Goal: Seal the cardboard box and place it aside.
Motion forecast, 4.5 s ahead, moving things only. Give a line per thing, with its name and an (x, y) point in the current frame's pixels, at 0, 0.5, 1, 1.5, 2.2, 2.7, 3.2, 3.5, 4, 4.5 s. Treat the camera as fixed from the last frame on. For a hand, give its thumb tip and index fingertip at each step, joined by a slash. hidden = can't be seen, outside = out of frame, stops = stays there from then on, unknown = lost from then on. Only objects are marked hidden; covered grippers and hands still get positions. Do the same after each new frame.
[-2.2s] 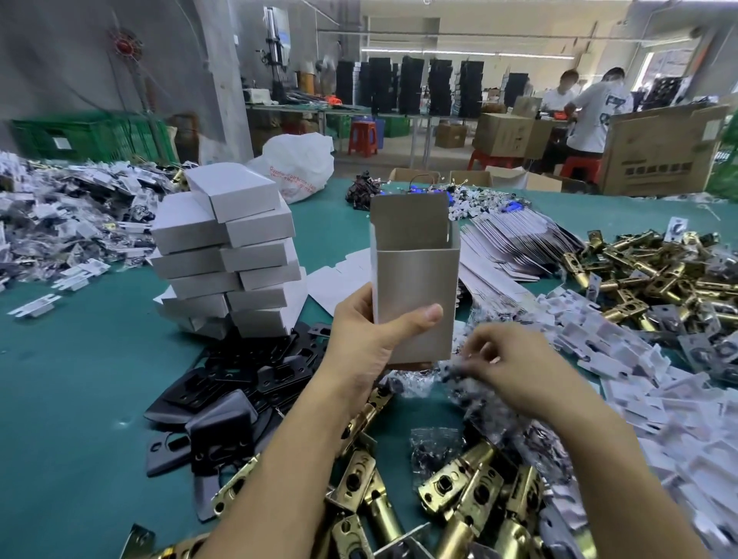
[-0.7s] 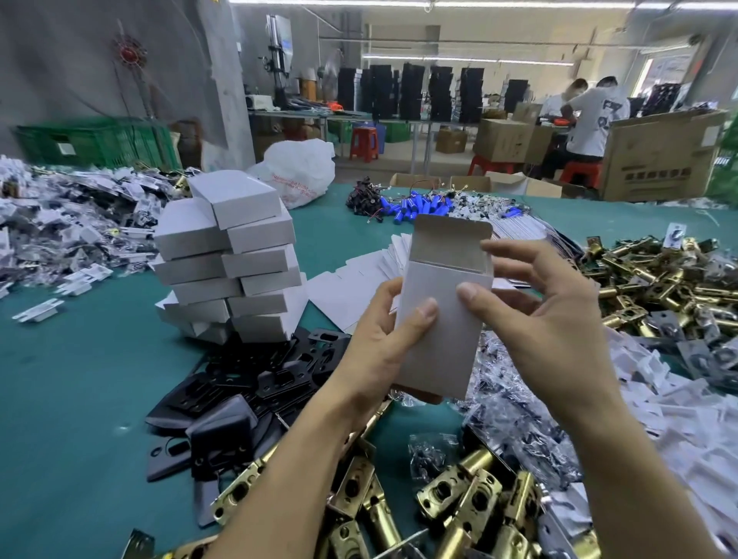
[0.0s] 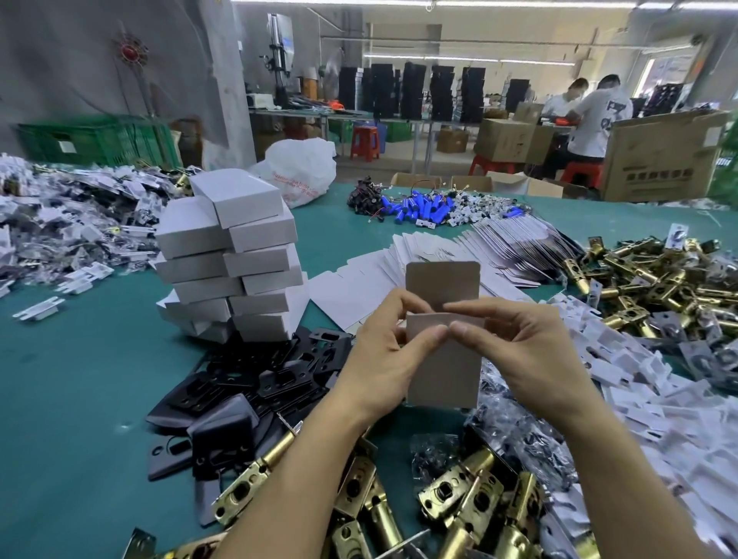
white cardboard box: (444, 352) (452, 371) (449, 366) (443, 369) (448, 370) (449, 369) (446, 374) (447, 362) (387, 257) (185, 178)
left hand: (447, 323)/(436, 319) (450, 351)/(446, 353) (438, 342)/(425, 324) (430, 317)/(426, 304) (435, 327)/(434, 318) (430, 325)/(431, 318) (442, 347)/(426, 335) (438, 330)/(429, 303) (387, 266)/(400, 303) (190, 182)/(183, 206)
right hand: (453, 329)/(444, 308) (475, 306)/(489, 276) (460, 318)/(462, 301) (447, 323)/(446, 319) (465, 328)/(455, 322) (471, 317)/(456, 316) (458, 347)/(435, 330) (462, 330)/(451, 308) (480, 290)/(487, 257) (438, 333)/(431, 313)

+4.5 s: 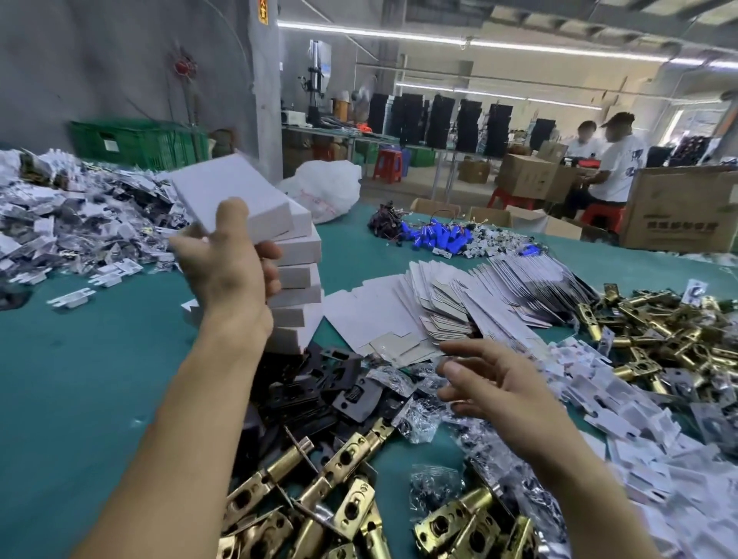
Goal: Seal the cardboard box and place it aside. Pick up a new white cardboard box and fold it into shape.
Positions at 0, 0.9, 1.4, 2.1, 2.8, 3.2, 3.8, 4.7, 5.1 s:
white cardboard box: (231, 198) (224, 216) stops
white cardboard box: hidden hidden (356, 315) (356, 315) (375, 303) (382, 288) (486, 321) (441, 366) (436, 350)
left hand: (234, 202)/(223, 221) (220, 196)/(190, 216) (237, 236)/(185, 220) (382, 331)/(341, 313) (378, 344)/(354, 332) (371, 286)/(371, 298) (490, 313)/(471, 323) (450, 284)/(499, 353) (450, 285)/(400, 298)
right hand: (447, 366)/(442, 345) (437, 374)/(429, 355) (438, 373)/(429, 356) (441, 376)/(431, 356) (443, 379)/(436, 359) (443, 381)/(433, 363) (503, 343)/(504, 318) (439, 373)/(445, 325) (460, 379)/(434, 329)

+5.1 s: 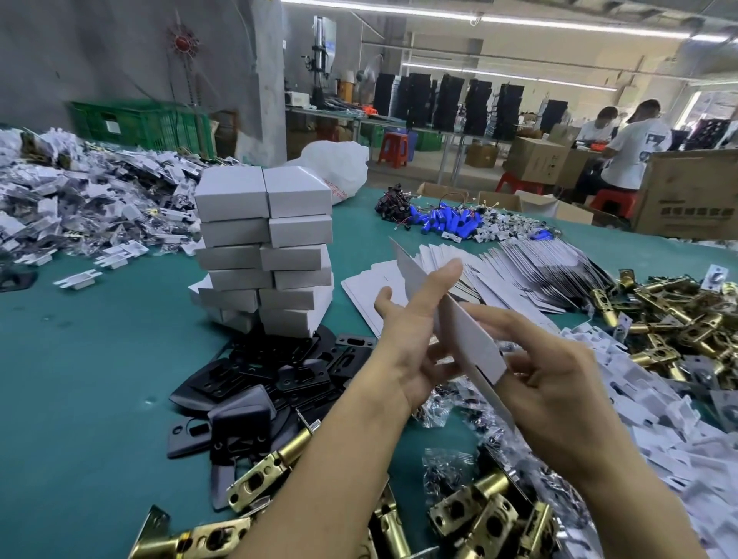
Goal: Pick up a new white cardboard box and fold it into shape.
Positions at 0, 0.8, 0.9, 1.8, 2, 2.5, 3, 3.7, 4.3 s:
white cardboard box: (459, 332) (486, 304) (490, 304) (504, 317) (509, 328) (519, 336) (510, 339) (500, 348) (503, 359)
left hand: (470, 265)/(413, 280) (528, 334)/(470, 271) (530, 320)/(471, 268) (519, 332)/(484, 298) (534, 345)/(495, 313) (537, 352)/(503, 316) (520, 354)/(486, 276) (517, 367)/(496, 270) (526, 358)/(508, 282)
right hand: (478, 363)/(452, 311) (500, 324)/(526, 260) (500, 320)/(534, 259) (480, 326)/(492, 309) (488, 331)/(498, 333) (563, 290)/(562, 295) (537, 309)/(532, 323) (508, 323)/(519, 325) (507, 327)/(508, 332)

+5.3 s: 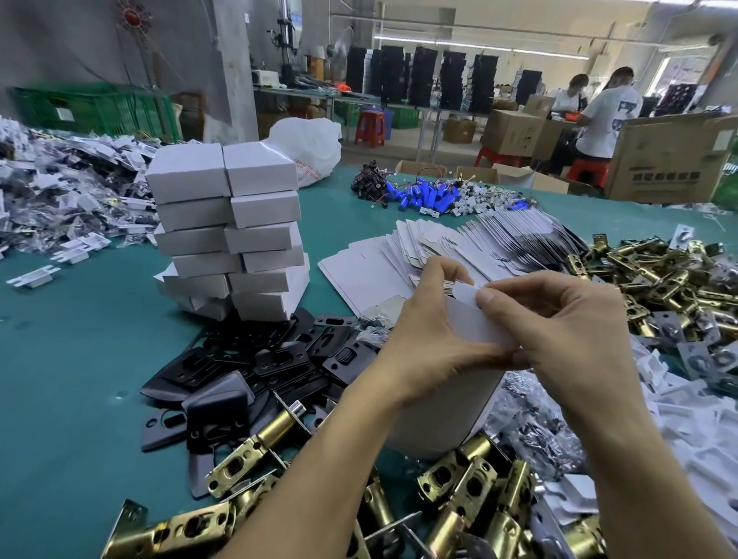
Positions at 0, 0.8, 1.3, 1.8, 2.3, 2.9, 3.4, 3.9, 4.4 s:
white cardboard box: (459, 375) (459, 381) (462, 386) (453, 369) (450, 349) (442, 333) (476, 260) (404, 277) (364, 240)
left hand: (516, 347)/(463, 287) (526, 349)/(470, 283) (528, 359)/(471, 285) (507, 319)/(446, 275) (496, 295)/(475, 256) (459, 254)/(421, 250) (407, 231)/(438, 286) (408, 224)/(432, 257) (408, 223)/(357, 233)
right hand: (480, 293)/(483, 291) (472, 293)/(479, 299) (474, 298)/(476, 297) (464, 309)/(462, 281) (497, 283)/(487, 263) (465, 310)/(456, 263) (484, 297)/(509, 250) (455, 315)/(442, 279) (354, 378)/(388, 357)

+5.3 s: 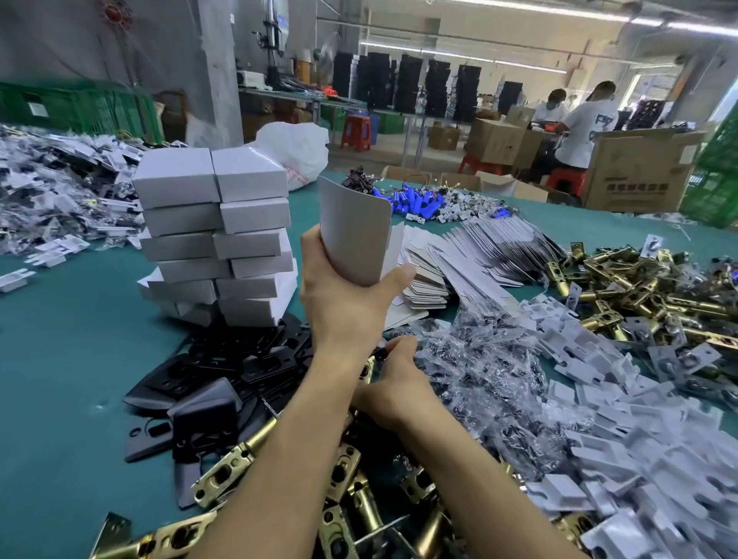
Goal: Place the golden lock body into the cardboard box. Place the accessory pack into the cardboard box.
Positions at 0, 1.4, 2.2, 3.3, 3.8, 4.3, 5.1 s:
white cardboard box: (360, 242) (440, 363) (440, 369) (409, 291) (414, 276) (409, 274) (419, 299)
golden lock body: (369, 369) (540, 263) (502, 263) hidden hidden hidden hidden
left hand: (415, 266)/(345, 232) (439, 389)/(474, 382) (457, 394)/(499, 374) (433, 315)/(434, 292) (443, 311)/(426, 280) (435, 304)/(422, 277) (441, 336)/(428, 300)
right hand: (335, 388)/(385, 352) (554, 262)/(597, 202) (515, 262)/(568, 219) (543, 361)/(522, 337) (528, 340)/(526, 309) (526, 334)/(533, 334) (528, 220)/(543, 200)

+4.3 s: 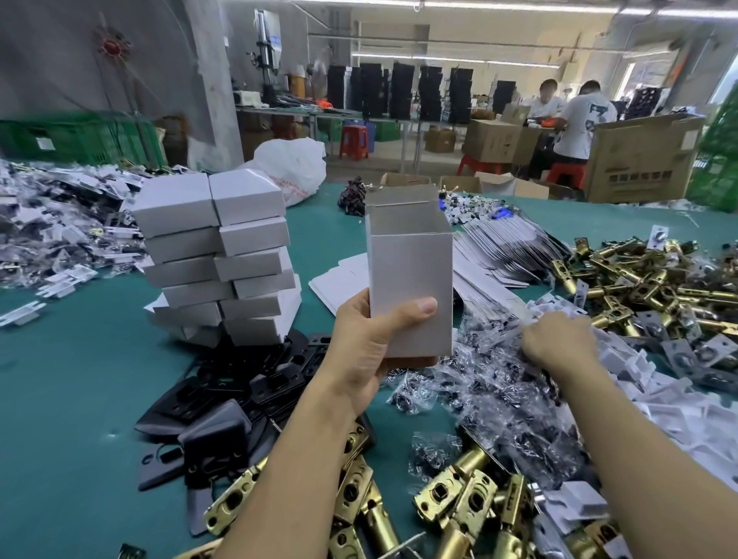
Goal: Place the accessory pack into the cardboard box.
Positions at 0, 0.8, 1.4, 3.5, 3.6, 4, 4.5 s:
white cardboard box: (411, 286) (423, 310) (428, 303) (381, 252) (380, 252) (381, 247) (414, 289)
small white plastic piece: hidden (508, 240) (461, 248) hidden hidden hidden hidden
left hand: (438, 314)/(424, 288) (446, 346)/(432, 311) (447, 343)/(436, 320) (408, 267)/(394, 258) (407, 269)/(392, 262) (409, 266)/(389, 260) (426, 327)/(422, 301)
right hand: (535, 336)/(543, 336) (526, 225)/(540, 204) (472, 236)/(453, 214) unknown

